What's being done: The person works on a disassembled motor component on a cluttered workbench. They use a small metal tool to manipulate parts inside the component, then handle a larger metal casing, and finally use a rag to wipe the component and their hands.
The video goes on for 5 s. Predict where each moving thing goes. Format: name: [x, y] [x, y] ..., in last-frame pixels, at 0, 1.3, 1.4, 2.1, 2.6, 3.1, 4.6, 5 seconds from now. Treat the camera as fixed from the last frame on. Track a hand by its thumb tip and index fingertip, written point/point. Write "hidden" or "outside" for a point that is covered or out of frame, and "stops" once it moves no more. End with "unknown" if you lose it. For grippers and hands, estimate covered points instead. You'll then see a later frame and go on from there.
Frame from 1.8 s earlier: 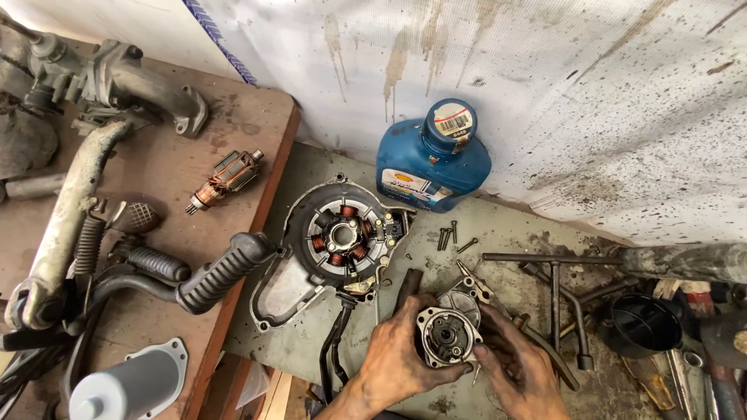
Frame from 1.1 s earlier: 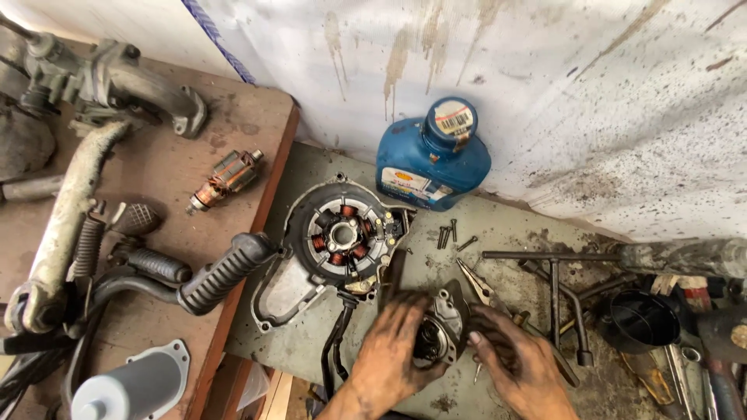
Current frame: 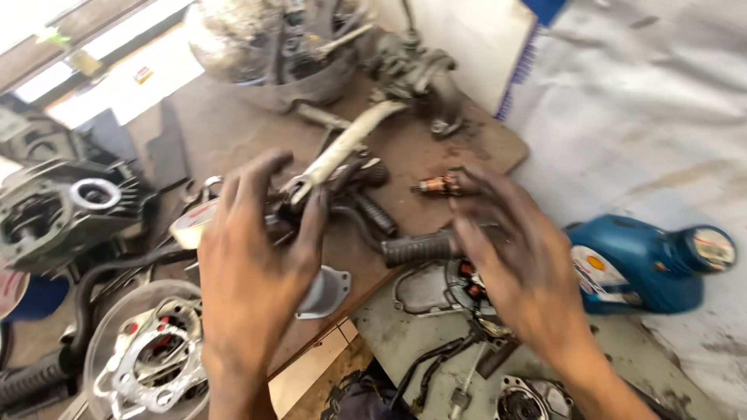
large greasy translucent bowl: [280, 41] [307, 19] [309, 13] [388, 116] [438, 206] [440, 255] [432, 254] [432, 255]
left hand: [319, 199]/[279, 152] [219, 31]/[227, 34] [206, 31]/[213, 27] [220, 69]/[223, 34] [293, 147]/[285, 108] [330, 195]/[357, 110] stops
right hand: [458, 227]/[466, 171] [331, 26]/[325, 38] [334, 23]/[327, 34] [494, 166]/[489, 159] [585, 308]/[601, 274] [598, 321]/[618, 303] [414, 190]/[408, 186] [416, 190]/[404, 176]

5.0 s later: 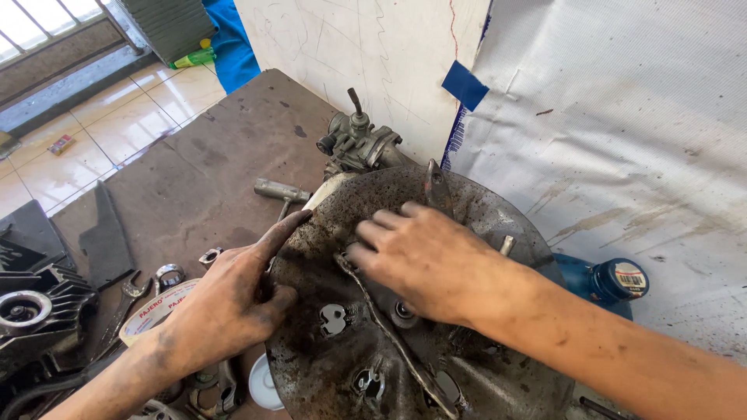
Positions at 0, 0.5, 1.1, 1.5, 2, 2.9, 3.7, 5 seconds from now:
large greasy translucent bowl: [406, 310] [405, 311] [408, 312] [405, 310] [407, 317] [394, 304] [217, 244] [219, 125]
thin metal pick tool: hidden hidden hidden [464, 270] outside hidden hidden hidden
small white-handled brush: [505, 247] [505, 247] [505, 247] [477, 303] outside hidden hidden hidden
left hand: [287, 295]/[304, 201] [284, 299]/[301, 212] [290, 300]/[304, 213] [282, 298]/[303, 213] [279, 282]/[301, 214] [258, 279]/[275, 211] [54, 247]/[59, 174] [150, 148]/[134, 106]
right hand: [381, 274]/[366, 261] [409, 287]/[418, 277] [439, 275]/[443, 258] [518, 273]/[507, 282] outside outside [382, 230]/[379, 156] [249, 147]/[280, 81]

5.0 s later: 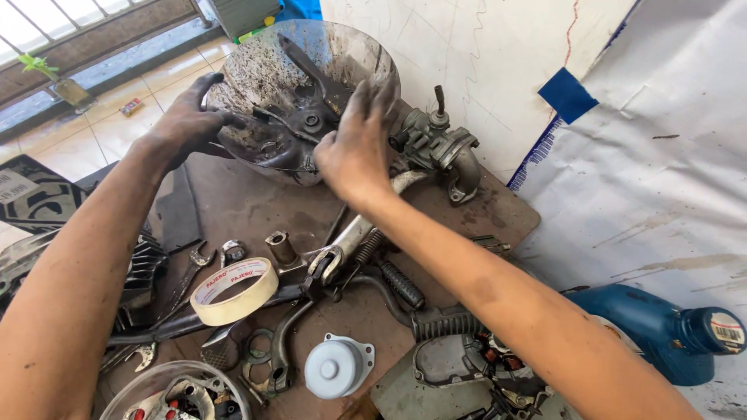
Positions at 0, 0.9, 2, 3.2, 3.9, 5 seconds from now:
large greasy translucent bowl: [310, 107] [384, 200] hidden hidden hidden hidden
left hand: [235, 120]/[225, 77] outside/[514, 329] outside outside outside outside
right hand: [335, 133]/[378, 72] outside/[646, 340] outside outside outside outside

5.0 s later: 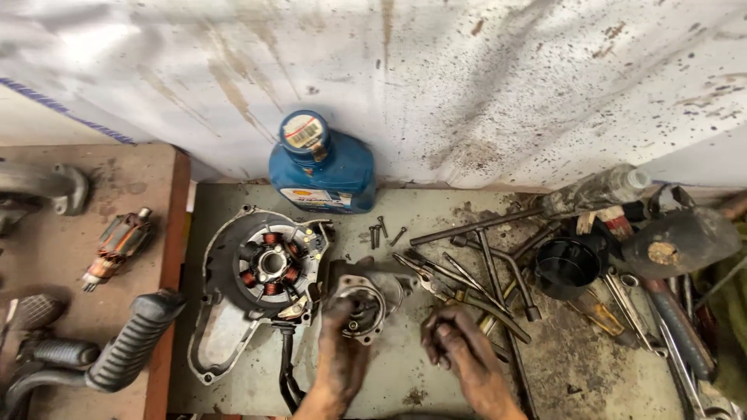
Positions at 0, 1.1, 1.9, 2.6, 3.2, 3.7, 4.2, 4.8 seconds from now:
silver starter motor end housing: [364, 306] [388, 305] [356, 304] [412, 328] [403, 317] [403, 311] [397, 307] [413, 310]
thin metal pick tool: [449, 333] [460, 315] hidden hidden hidden hidden hidden [684, 360]
round black cup: [567, 265] [567, 265] [467, 302] hidden hidden hidden hidden hidden
left hand: [343, 305]/[362, 287] [364, 299]/[395, 297] [319, 303]/[354, 282] [378, 330]/[391, 307] [369, 332]/[359, 306] [376, 324]/[377, 302] [368, 323]/[356, 301] [416, 355]/[418, 342]
right hand: [446, 328]/[433, 333] [468, 306]/[454, 301] [458, 340]/[493, 318] [463, 338]/[490, 346] [457, 323]/[483, 331] [450, 325]/[476, 331] [443, 322]/[474, 293] [651, 340]/[654, 367]

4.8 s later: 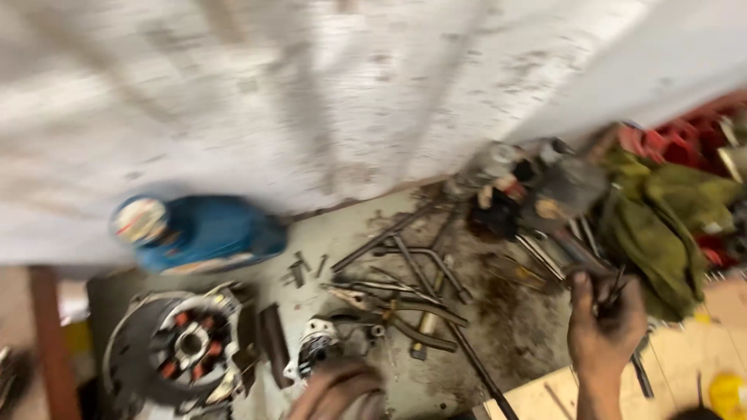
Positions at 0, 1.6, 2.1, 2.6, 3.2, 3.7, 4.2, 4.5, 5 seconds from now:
thin metal pick tool: [614, 289] hidden hidden hidden [470, 340] [473, 322] [506, 389] [493, 344] [481, 351]
olive green rag: [663, 228] hidden hidden [561, 261] [519, 284] [512, 275] [501, 284] [507, 274] [510, 272]
left hand: [374, 383]/[371, 370] [474, 339]/[476, 317] [455, 322]/[457, 300] [512, 311]/[504, 294] [452, 342]/[451, 309] [447, 328]/[453, 313] [423, 304]/[430, 285] [438, 319]/[442, 300] [448, 312]/[456, 306]

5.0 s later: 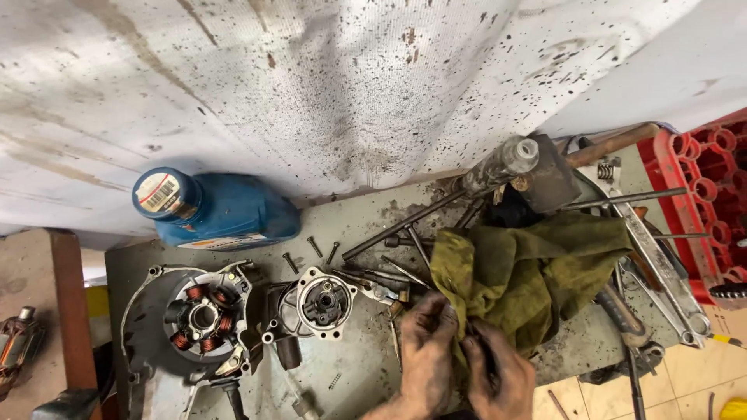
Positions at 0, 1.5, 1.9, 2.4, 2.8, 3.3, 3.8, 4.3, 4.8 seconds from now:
thin metal pick tool: [484, 354] [459, 345] [473, 320] [455, 330] [453, 298] [452, 327] [480, 332] [437, 285] [455, 316]
olive green rag: [523, 278] [509, 284] [522, 277] [508, 278] [512, 273] [509, 275] [507, 281] [510, 277] [507, 274]
left hand: [455, 311]/[463, 305] [427, 293]/[432, 281] [444, 315]/[452, 300] [424, 293]/[428, 284] [435, 305]/[441, 296] [430, 303]/[440, 291] [414, 289]/[422, 271] [433, 304]/[444, 295] [425, 294]/[433, 278]
right hand: [473, 342]/[479, 323] [484, 370]/[478, 365] [483, 304]/[469, 327] [460, 345]/[466, 329] [467, 325]/[464, 317] [443, 329]/[457, 317] [510, 349]/[487, 365] [462, 311]/[457, 314] [477, 333]/[471, 344]

